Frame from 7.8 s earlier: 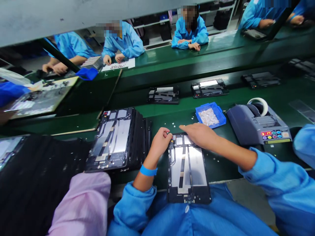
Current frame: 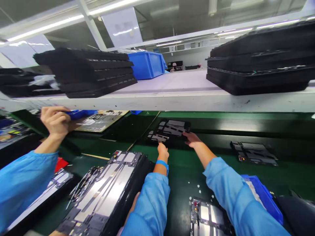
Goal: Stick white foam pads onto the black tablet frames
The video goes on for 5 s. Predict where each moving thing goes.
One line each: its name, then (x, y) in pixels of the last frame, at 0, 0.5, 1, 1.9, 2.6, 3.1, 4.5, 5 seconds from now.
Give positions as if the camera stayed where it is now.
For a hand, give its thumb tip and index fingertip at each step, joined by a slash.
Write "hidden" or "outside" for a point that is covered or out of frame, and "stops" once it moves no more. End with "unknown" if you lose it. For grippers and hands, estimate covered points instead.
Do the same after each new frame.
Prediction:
black tablet frame: (170, 132) (169, 139) (167, 147) outside outside outside outside outside

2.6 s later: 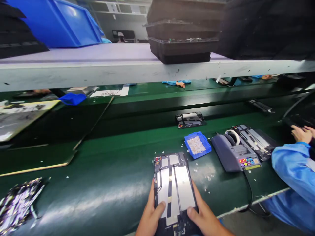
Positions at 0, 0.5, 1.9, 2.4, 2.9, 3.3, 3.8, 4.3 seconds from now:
left hand: (161, 197)/(153, 180) (150, 168)/(157, 159) (158, 169)/(160, 169) (159, 171)/(161, 174) (156, 167)/(155, 170) (156, 170)/(158, 170) (156, 168)/(158, 170) (151, 171)/(155, 166)
right hand: (191, 208)/(190, 179) (196, 189)/(194, 171) (163, 167)/(160, 168) (164, 168)/(162, 172) (195, 152)/(192, 153) (164, 166)/(163, 168) (198, 148)/(198, 152) (161, 158)/(166, 163)

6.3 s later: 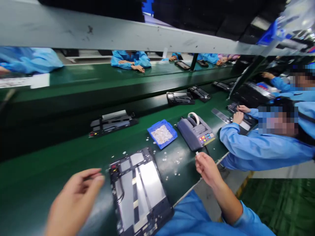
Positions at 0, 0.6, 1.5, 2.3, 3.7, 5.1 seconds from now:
black tablet frame: (113, 123) (113, 123) (113, 123) (113, 123) (113, 123) (14, 164)
right hand: (195, 153)/(196, 157) (135, 164)/(129, 165) (129, 165)/(124, 164) (130, 164)/(124, 164) (150, 164)/(150, 157) (42, 163)/(58, 161)

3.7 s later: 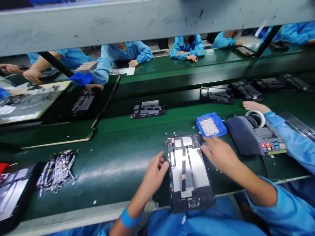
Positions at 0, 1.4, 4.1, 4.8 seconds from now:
black tablet frame: (149, 109) (134, 116) (169, 174) (165, 182)
left hand: (168, 159)/(166, 150) (138, 125)/(141, 126) (127, 226)/(132, 227) (143, 149)/(149, 150)
right hand: (199, 147)/(198, 142) (139, 120)/(145, 122) (181, 179)/(184, 161) (181, 166)/(180, 153)

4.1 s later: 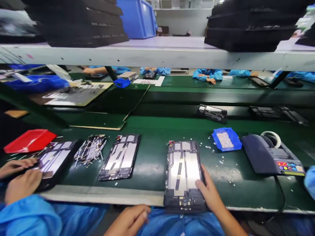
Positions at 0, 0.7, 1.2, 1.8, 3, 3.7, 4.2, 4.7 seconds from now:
left hand: (152, 205)/(153, 210) (168, 145)/(172, 147) (170, 146)/(172, 143) (171, 147)/(172, 147) (172, 144)/(169, 145) (172, 146)/(170, 147) (165, 142)/(167, 143) (167, 146)/(172, 143)
right hand: (198, 180)/(200, 165) (202, 164)/(201, 154) (173, 144)/(171, 143) (174, 146)/(173, 145) (191, 144)/(190, 145) (189, 142)/(187, 143) (179, 140)/(180, 145) (174, 141)/(176, 146)

